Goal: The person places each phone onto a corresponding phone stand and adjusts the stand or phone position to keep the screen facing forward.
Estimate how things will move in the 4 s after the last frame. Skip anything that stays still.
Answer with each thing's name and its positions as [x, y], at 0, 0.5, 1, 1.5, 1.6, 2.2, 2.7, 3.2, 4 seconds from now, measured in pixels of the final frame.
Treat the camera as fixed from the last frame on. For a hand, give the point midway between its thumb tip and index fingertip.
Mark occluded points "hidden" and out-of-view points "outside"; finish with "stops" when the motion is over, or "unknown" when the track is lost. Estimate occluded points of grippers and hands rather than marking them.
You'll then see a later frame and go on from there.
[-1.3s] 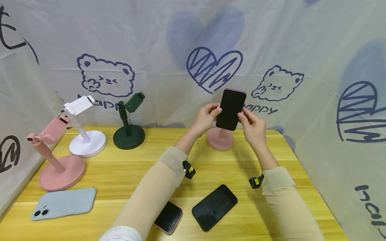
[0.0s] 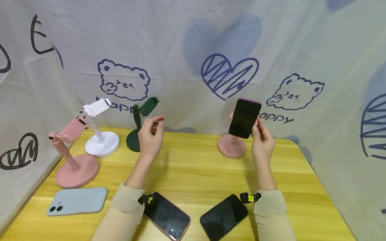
dark green phone stand: [138, 123] [138, 123] [140, 126] [144, 127] [146, 127] [165, 130] [185, 134] [204, 138] [207, 141]
left hand: [163, 120] [132, 116] [138, 114] [142, 113] [143, 114] [162, 117] [183, 120] [200, 124] [206, 126]
right hand: [252, 122] [251, 124] [252, 124] [252, 124] [252, 124] [252, 124] [252, 124] [252, 124] [229, 122]

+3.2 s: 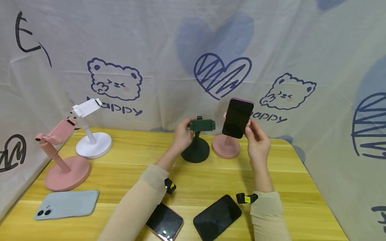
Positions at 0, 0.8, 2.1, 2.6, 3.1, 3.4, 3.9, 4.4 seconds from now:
right hand: [245, 123] [222, 122] [212, 125] [212, 125] [212, 127] [214, 134] [207, 163] [207, 200]

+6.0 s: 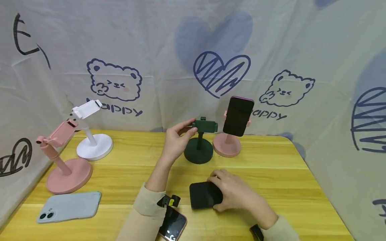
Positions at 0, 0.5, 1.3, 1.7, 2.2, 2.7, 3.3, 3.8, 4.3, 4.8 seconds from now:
dark green phone stand: [200, 139] [200, 139] [197, 149] [198, 155] stops
black phone: [213, 194] [215, 171] [209, 140] [213, 137] [215, 134] [210, 131] [205, 149] [205, 145] [209, 132] [209, 128]
left hand: [195, 124] [194, 124] [191, 122] [186, 121] [198, 132] [193, 130] [193, 140] [194, 132] [198, 135] [196, 128]
right hand: [208, 191] [209, 169] [205, 140] [209, 138] [213, 134] [212, 131] [211, 141] [213, 139] [217, 131] [212, 132]

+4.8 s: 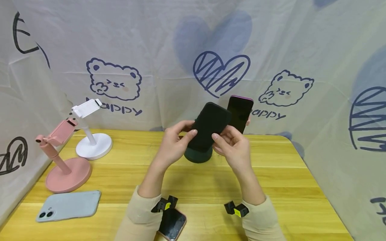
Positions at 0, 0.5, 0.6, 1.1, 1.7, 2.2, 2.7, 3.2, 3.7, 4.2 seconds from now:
dark green phone stand: [198, 154] [198, 154] [198, 154] [198, 154] [199, 139] stops
black phone: [209, 127] [211, 126] [212, 125] [223, 107] [216, 103] [214, 104] [214, 103] [214, 104] [213, 105] [208, 106]
left hand: [196, 128] [196, 123] [193, 121] [190, 120] [194, 123] [194, 124] [195, 124] [194, 124] [192, 124] [191, 123]
right hand: [212, 131] [212, 132] [213, 131] [224, 112] [218, 106] [216, 107] [215, 107] [216, 108] [214, 109] [211, 111]

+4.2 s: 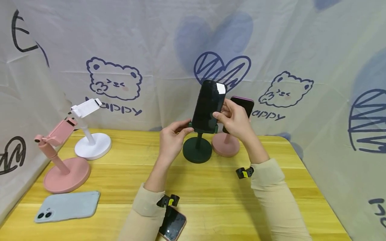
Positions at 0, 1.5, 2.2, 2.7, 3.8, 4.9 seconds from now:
dark green phone stand: [200, 139] [200, 139] [199, 140] [199, 140] [198, 148] [197, 150]
black phone: [209, 106] [205, 108] [205, 109] [205, 111] [204, 120] [204, 124]
right hand: [212, 111] [213, 91] [214, 92] [214, 94] [213, 103] [213, 108]

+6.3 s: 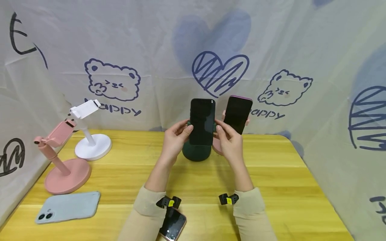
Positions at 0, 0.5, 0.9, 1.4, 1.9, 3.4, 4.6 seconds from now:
white phone stand: [86, 133] [86, 133] [86, 133] [86, 133] [83, 130] [140, 136] [162, 139]
left hand: [190, 123] [180, 120] [133, 116] [86, 124] [85, 121] [140, 124] [163, 127]
right hand: [214, 124] [212, 124] [212, 124] [212, 124] [212, 124] [212, 124] [207, 120]

